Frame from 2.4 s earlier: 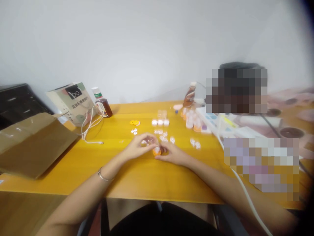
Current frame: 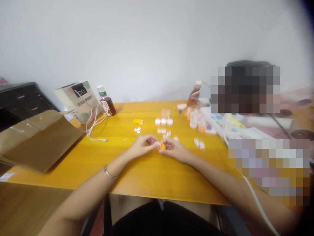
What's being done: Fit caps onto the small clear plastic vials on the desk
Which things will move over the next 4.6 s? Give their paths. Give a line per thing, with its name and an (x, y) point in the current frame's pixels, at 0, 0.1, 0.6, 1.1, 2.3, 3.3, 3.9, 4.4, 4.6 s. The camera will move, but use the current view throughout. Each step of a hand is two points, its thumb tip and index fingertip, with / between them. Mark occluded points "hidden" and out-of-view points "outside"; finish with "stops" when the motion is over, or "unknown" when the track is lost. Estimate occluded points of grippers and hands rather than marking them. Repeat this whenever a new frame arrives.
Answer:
right hand: (160, 152)/(160, 146) (160, 152)/(160, 146) (160, 152)/(161, 146) (161, 153)/(161, 147) (160, 149)/(162, 147) (160, 149)/(160, 147) (161, 149)/(159, 144) (163, 146)/(166, 142) (166, 144)/(168, 142)

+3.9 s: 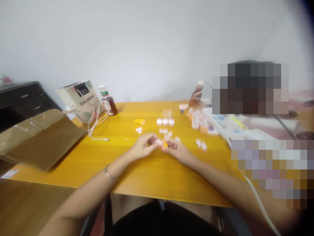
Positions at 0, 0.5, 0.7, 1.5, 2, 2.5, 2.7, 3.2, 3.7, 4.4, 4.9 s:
orange cap with white insert: (165, 144) (165, 145) (166, 146) (166, 142) (176, 137) hidden hidden hidden hidden hidden hidden
small clear plastic vial: (160, 142) (160, 141) (161, 141) (161, 139) (176, 132) hidden hidden hidden hidden hidden hidden
left hand: (161, 144)/(159, 142) (164, 149)/(163, 144) (166, 148)/(165, 145) (164, 143)/(164, 141) (162, 146)/(167, 140) (163, 149)/(168, 146) (163, 150)/(168, 147) (140, 131)/(144, 125) (139, 127)/(139, 122) (139, 128)/(138, 132) (141, 129)/(144, 129)
right hand: (163, 149)/(161, 144) (165, 146)/(168, 142) (168, 144)/(170, 142) (163, 146)/(165, 137) (174, 133)/(177, 132) unknown

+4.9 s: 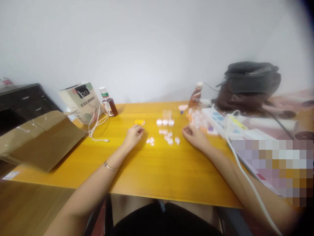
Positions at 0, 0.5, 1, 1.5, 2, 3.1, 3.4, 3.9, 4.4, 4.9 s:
orange cap: (137, 122) (137, 122) (137, 122) (137, 122) (136, 123) (160, 145) stops
small white disc: (141, 132) (139, 133) (161, 152) (161, 153) (161, 153) hidden hidden hidden hidden hidden
left hand: (141, 130)/(144, 130) (140, 134)/(142, 135) (161, 151)/(162, 152) (149, 134)/(151, 131) (136, 128)/(137, 126) (161, 150)/(162, 143) (142, 136)/(143, 134) (124, 140)/(125, 140) (144, 140)/(144, 140) (160, 147)/(160, 147)
right hand: (184, 132)/(184, 132) (184, 132)/(183, 132) (183, 132)/(183, 132) (182, 133)/(181, 133) (180, 133)/(180, 134) (179, 134)/(179, 135) (180, 134)/(179, 135) (179, 134)/(179, 135) (169, 141)/(168, 143) (162, 148)/(162, 150)

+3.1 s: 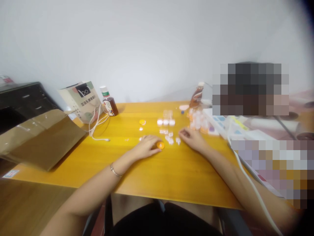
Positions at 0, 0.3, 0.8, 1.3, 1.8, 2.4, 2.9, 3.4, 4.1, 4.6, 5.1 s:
left hand: (161, 150)/(163, 143) (142, 135)/(143, 133) (124, 139)/(125, 139) (144, 139)/(144, 139) (161, 147)/(160, 147) (161, 148)/(163, 146) (159, 144)/(159, 143) (160, 144)/(161, 144) stops
right hand: (180, 134)/(180, 135) (180, 134)/(179, 135) (180, 134)/(180, 135) (169, 141)/(169, 143) (163, 148)/(163, 149) (163, 147)/(163, 148) (165, 146)/(163, 142) (163, 147)/(160, 144) (163, 147)/(162, 145) stops

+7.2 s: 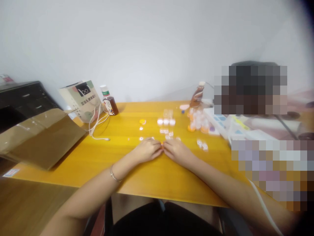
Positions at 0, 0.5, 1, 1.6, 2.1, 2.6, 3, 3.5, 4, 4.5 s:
left hand: (162, 150)/(161, 149) (161, 150)/(161, 150) (150, 136)/(152, 136) (150, 141)/(149, 141) (150, 141)/(150, 141) (156, 144)/(156, 144) (160, 149)/(160, 149) (155, 151)/(159, 152) (154, 150)/(159, 152) (154, 145)/(155, 145)

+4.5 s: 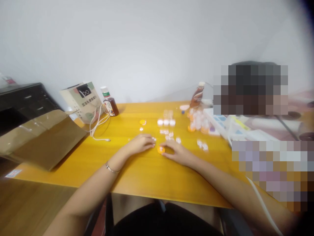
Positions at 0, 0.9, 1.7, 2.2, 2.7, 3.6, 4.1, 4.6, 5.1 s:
orange cap: (161, 150) (162, 150) (163, 150) (163, 151) (163, 150) (161, 148) (162, 148) (162, 146) (165, 145)
round white plastic insert: (160, 122) (160, 122) (160, 122) (160, 122) (160, 122) (160, 122) (161, 122) (153, 138) (158, 144)
left hand: (154, 146)/(155, 145) (154, 145)/(154, 146) (160, 150)/(162, 152) (160, 151)/(163, 152) (162, 150)/(163, 150) (154, 134)/(157, 130) (161, 125)/(163, 123) (154, 140)/(156, 136) (162, 147)/(162, 146)
right hand: (163, 153)/(160, 147) (164, 153)/(161, 149) (163, 153)/(160, 148) (163, 153)/(161, 148) (163, 153)/(161, 149) (163, 153)/(161, 144) (163, 153)/(161, 145) (163, 151)/(161, 143) (163, 149)/(165, 142)

